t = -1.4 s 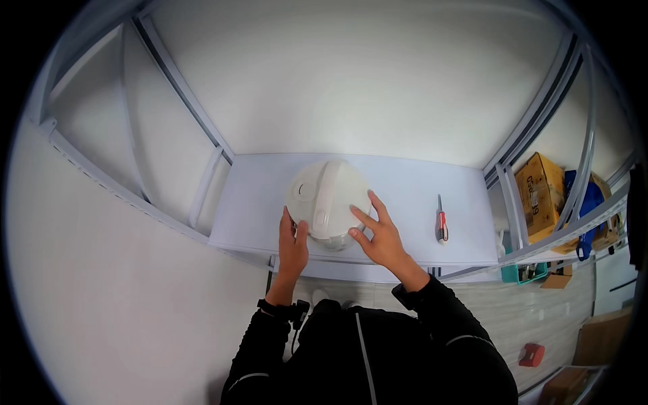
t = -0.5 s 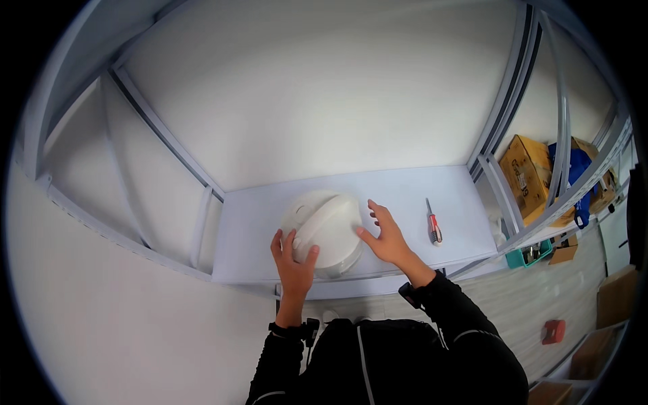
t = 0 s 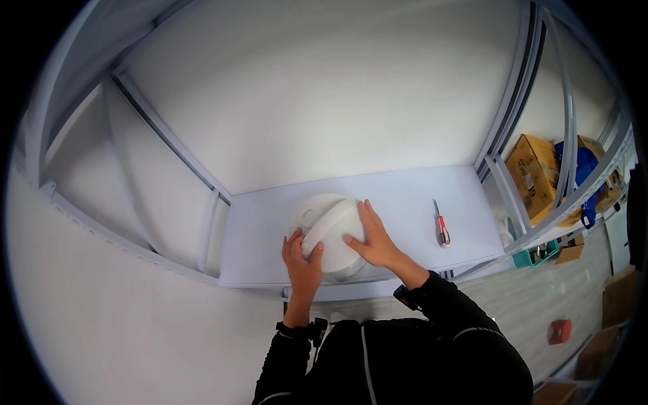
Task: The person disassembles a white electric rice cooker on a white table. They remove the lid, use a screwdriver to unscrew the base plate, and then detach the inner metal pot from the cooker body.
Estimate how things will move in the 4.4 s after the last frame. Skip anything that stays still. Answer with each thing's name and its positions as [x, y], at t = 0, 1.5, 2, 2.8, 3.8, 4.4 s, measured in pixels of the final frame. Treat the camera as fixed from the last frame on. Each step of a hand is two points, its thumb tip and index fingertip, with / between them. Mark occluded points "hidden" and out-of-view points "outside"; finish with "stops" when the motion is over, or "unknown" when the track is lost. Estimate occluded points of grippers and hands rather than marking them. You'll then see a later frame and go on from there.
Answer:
white rice cooker lid: [328, 232] [364, 246] [400, 232] [396, 255] [401, 247] [404, 236]
left hand: [320, 246]/[305, 236] [323, 250]/[327, 235] [373, 255]/[363, 233] [368, 266]/[363, 240] [381, 248]/[371, 232] [393, 243]/[370, 220]
right hand: [347, 239]/[362, 203] [388, 244]/[400, 190] [428, 217]/[439, 201] [421, 271]/[446, 246] [429, 263]/[433, 256] [428, 249]/[435, 252]

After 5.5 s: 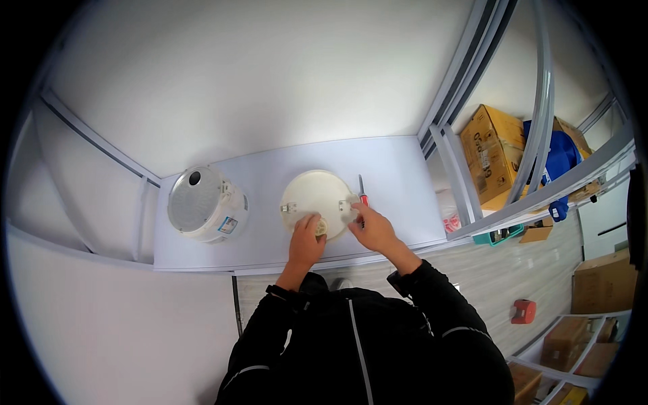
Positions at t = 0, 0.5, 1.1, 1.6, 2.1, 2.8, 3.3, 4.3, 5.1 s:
round cream steam valve cap: [318, 226] [318, 226] [315, 226] [337, 220] [371, 225] [374, 225] [401, 234] [416, 233] [417, 231]
translucent sealing ring: hidden hidden hidden [345, 217] [382, 220] [412, 216] stops
left hand: [323, 236]/[319, 216] [327, 236]/[318, 217] [326, 232]/[313, 217] [346, 233]/[338, 209] [371, 238]/[368, 215] [373, 238]/[371, 214] [393, 245]/[398, 218] [381, 237]/[384, 223] [331, 228]/[332, 206]
right hand: [350, 227]/[352, 207] [347, 236]/[343, 226] [345, 238]/[339, 228] [347, 224]/[346, 223] [385, 230]/[386, 229] [398, 232]/[402, 223] [394, 242]/[397, 228] [408, 239]/[422, 222] [356, 232]/[358, 205]

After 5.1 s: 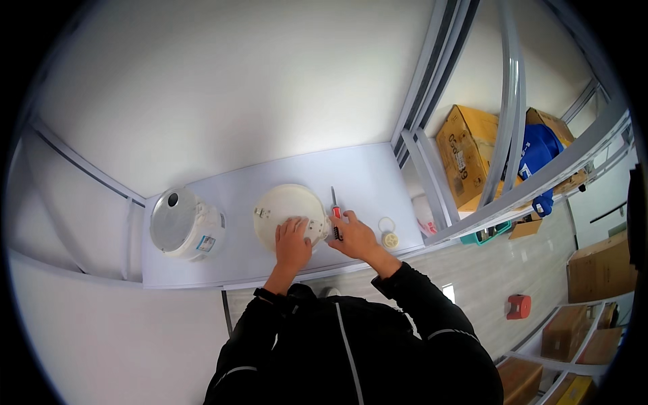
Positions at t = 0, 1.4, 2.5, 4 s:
red-handled screwdriver: [336, 214] [324, 226] [315, 229] [311, 231]
left hand: [307, 241]/[306, 220] [316, 238]/[313, 232] stops
right hand: [331, 243]/[332, 217] [334, 228]/[335, 216] [321, 231]/[321, 212] [320, 233]/[313, 220]

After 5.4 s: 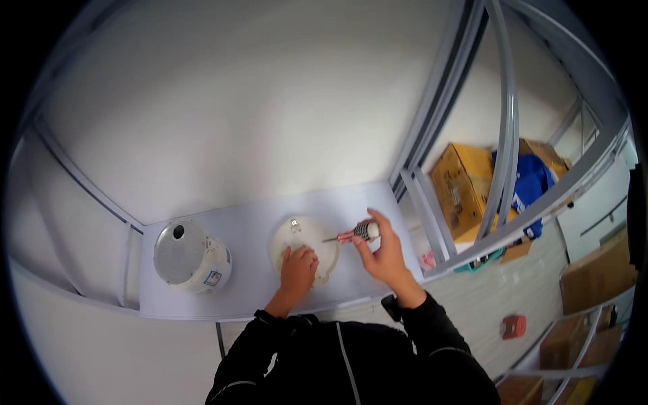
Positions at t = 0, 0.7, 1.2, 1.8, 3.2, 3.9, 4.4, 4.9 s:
red-handled screwdriver: [352, 235] [415, 256] [435, 275] [406, 265] [324, 267] stops
left hand: [317, 261]/[316, 260] [365, 274]/[366, 273] [380, 268]/[382, 264] [351, 264]/[352, 253] [323, 292]/[317, 267] stops
right hand: [355, 237]/[370, 208] [414, 261]/[434, 241] [433, 281]/[453, 265] [404, 273]/[422, 251] [322, 274]/[327, 257] [320, 276]/[326, 258] [320, 278]/[328, 264] [321, 273]/[332, 263]

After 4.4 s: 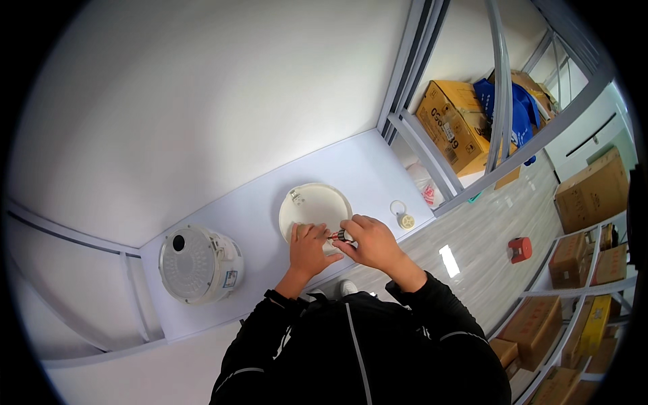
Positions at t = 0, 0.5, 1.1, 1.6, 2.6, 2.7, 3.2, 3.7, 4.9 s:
red-handled screwdriver: [338, 236] [340, 233] [336, 239] [340, 233] [339, 232] [340, 231] [342, 228] [337, 232] [373, 205]
left hand: [341, 256]/[329, 233] [341, 255]/[329, 233] [341, 256]/[329, 233] [341, 256]/[329, 234] [341, 256]/[329, 233] [341, 256]/[329, 233] [340, 255]/[330, 234] [335, 245]/[330, 233] [332, 236]/[330, 234]
right hand: [339, 244]/[344, 227] [339, 239]/[347, 226] [332, 244]/[336, 229] [341, 232]/[340, 215] [343, 235]/[339, 216] [342, 233]/[339, 214] [349, 234]/[343, 218] [344, 237]/[338, 219] [376, 210]/[386, 180]

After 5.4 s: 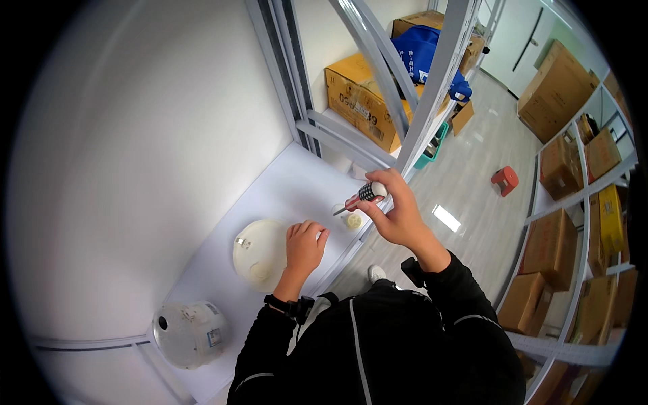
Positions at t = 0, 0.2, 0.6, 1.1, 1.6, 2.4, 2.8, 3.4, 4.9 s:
red-handled screwdriver: [358, 199] [375, 190] [375, 190] [363, 194] [329, 213] [287, 256] [284, 264] [279, 266] [275, 278]
left hand: [325, 232]/[321, 231] [339, 220]/[335, 217] [335, 220]/[333, 213] [300, 238]/[286, 232] [293, 251]/[274, 249] [299, 267]/[286, 254] [297, 274]/[291, 261] [296, 279]/[295, 268] [294, 279]/[295, 269]
right hand: [358, 204]/[366, 175] [377, 196]/[380, 169] [379, 200]/[372, 177] [365, 200]/[357, 175] [331, 220]/[321, 195] [292, 261]/[281, 238] [289, 270]/[281, 247] [282, 271]/[276, 248] [276, 279]/[267, 265]

